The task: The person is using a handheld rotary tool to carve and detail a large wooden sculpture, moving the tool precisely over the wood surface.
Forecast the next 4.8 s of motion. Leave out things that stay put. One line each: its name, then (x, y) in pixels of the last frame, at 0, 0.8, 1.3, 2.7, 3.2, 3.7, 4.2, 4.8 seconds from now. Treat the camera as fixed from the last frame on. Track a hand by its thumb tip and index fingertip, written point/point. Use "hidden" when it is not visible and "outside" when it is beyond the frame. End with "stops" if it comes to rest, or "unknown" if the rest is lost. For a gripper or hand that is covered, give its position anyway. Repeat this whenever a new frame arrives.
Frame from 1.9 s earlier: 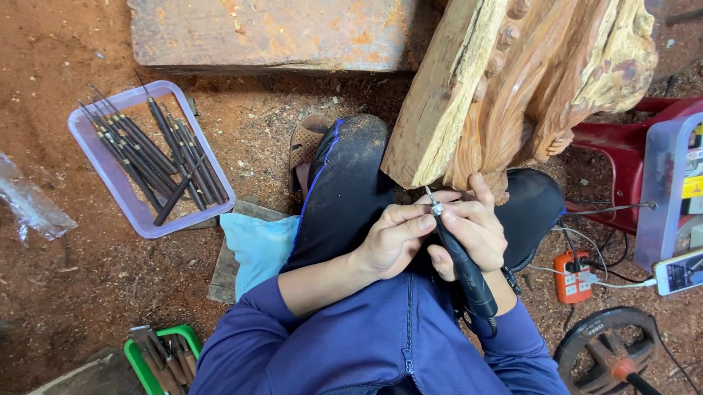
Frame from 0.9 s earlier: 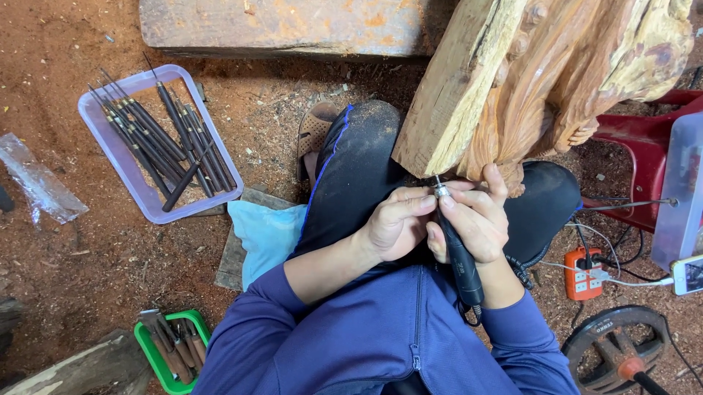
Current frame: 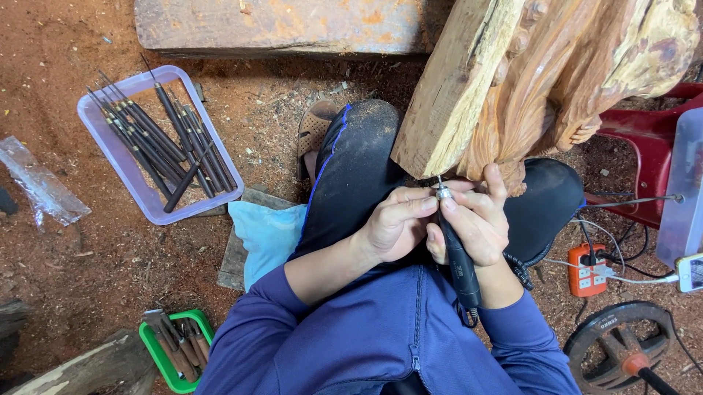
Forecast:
black handheld rotary carving tool: (459, 255) (462, 253) (463, 254) (472, 255) (498, 261) (502, 256) (506, 255) (512, 256)
left hand: (446, 198)/(462, 191) (447, 197)/(464, 187) (446, 198)/(464, 188) (454, 199)/(473, 191) (462, 205)/(481, 198) (463, 200)/(481, 193) (468, 196)/(486, 189) (478, 187)/(488, 190)
right hand: (429, 227)/(442, 203) (434, 227)/(447, 203) (434, 227)/(448, 203) (439, 229)/(454, 201) (458, 236)/(470, 201) (461, 230)/(470, 196) (466, 226)/(476, 194) (470, 215)/(484, 177)

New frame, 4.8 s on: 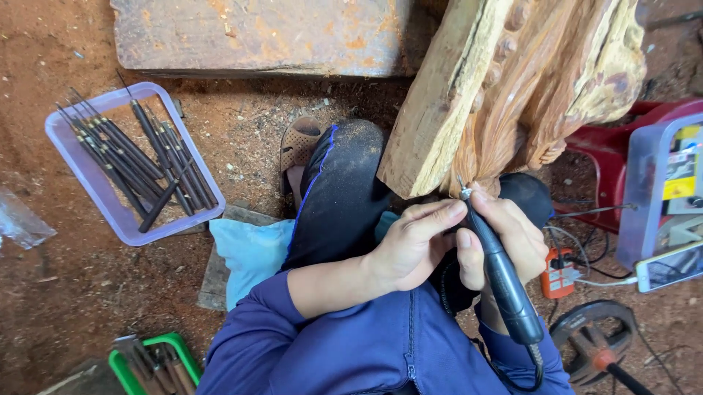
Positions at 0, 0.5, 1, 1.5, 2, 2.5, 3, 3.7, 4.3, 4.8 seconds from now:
black handheld rotary carving tool: (500, 270) (496, 259) (513, 261) (529, 255) (523, 246) (521, 243) (525, 235) (537, 220) (546, 243) (539, 234)
left hand: (465, 204)/(474, 206) (462, 196)/(469, 202) (477, 201)/(488, 201) (480, 202)/(490, 202) (476, 191)/(488, 192) (479, 190)/(490, 187) (481, 186)/(493, 178) (484, 186)/(499, 174) (489, 225)/(498, 196) (482, 217)/(498, 186)
right hand: (461, 232)/(472, 195) (453, 223)/(462, 190) (478, 237)/(495, 196) (488, 230)/(484, 196) (482, 214)/(481, 182) (481, 209)/(478, 175) (485, 207)/(485, 173) (494, 202)/(495, 166) (496, 219)/(491, 190) (489, 205)/(487, 178)

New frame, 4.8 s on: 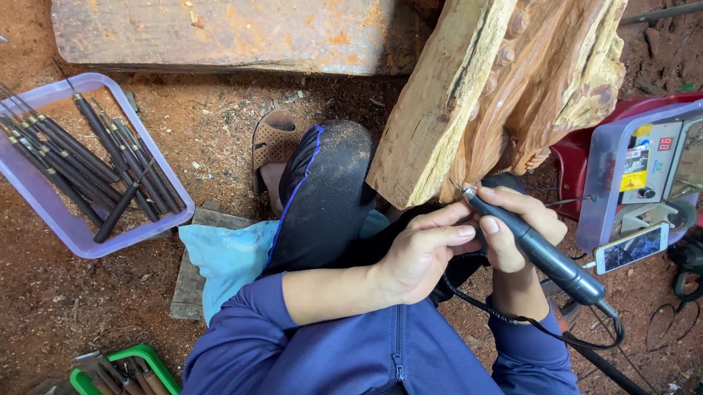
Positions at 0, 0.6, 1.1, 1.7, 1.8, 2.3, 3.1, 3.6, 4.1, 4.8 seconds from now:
black handheld rotary carving tool: (535, 247) (536, 243) (533, 251) (520, 259) (515, 255) (530, 232) (536, 235) (537, 236) (538, 241) (530, 237)
left hand: (478, 229)/(491, 195) (472, 229)/(489, 195) (476, 229)/(499, 194) (461, 205)/(476, 200) (459, 201)/(475, 195) (467, 189)/(483, 183) (468, 196)/(481, 190) (469, 196)/(479, 192) (468, 202)/(478, 196) (471, 201)/(485, 193)
right hand: (486, 217)/(483, 190) (485, 210)/(482, 184) (493, 214)/(491, 186) (501, 224)/(502, 192) (497, 216)/(501, 186) (485, 187)/(488, 162) (486, 195)/(487, 170) (487, 197)/(486, 172) (486, 203)/(485, 179) (488, 199)/(491, 172)

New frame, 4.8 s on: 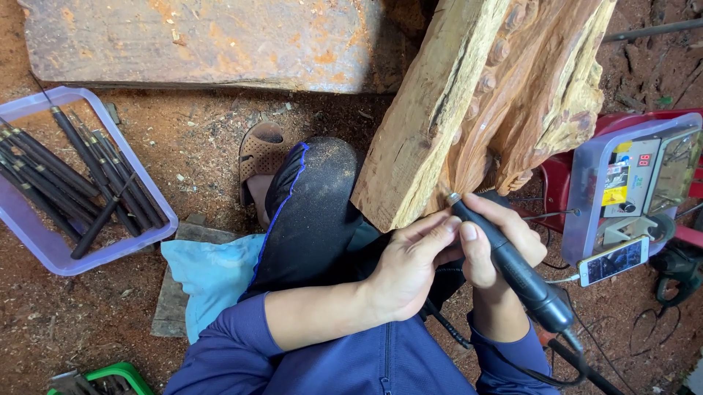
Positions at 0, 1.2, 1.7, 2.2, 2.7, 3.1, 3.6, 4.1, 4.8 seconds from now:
black handheld rotary carving tool: (511, 264) (529, 242) (532, 244) (535, 250) (516, 252) (522, 260) (521, 261) (529, 266) (525, 269)
left hand: (454, 225)/(468, 217) (474, 258)/(479, 190) (469, 260)/(480, 197) (465, 266)/(479, 202) (448, 257)/(477, 197) (445, 264)/(471, 206) (444, 265)/(470, 206) (446, 277)/(472, 217) (447, 283)/(471, 224)
right hand: (470, 226)/(473, 197) (477, 195)/(476, 173) (475, 199)/(473, 178) (479, 208)/(474, 186) (468, 206)/(469, 184) (472, 216)/(468, 193) (471, 216)/(468, 194) (474, 223)/(469, 207) (478, 231)/(472, 209)

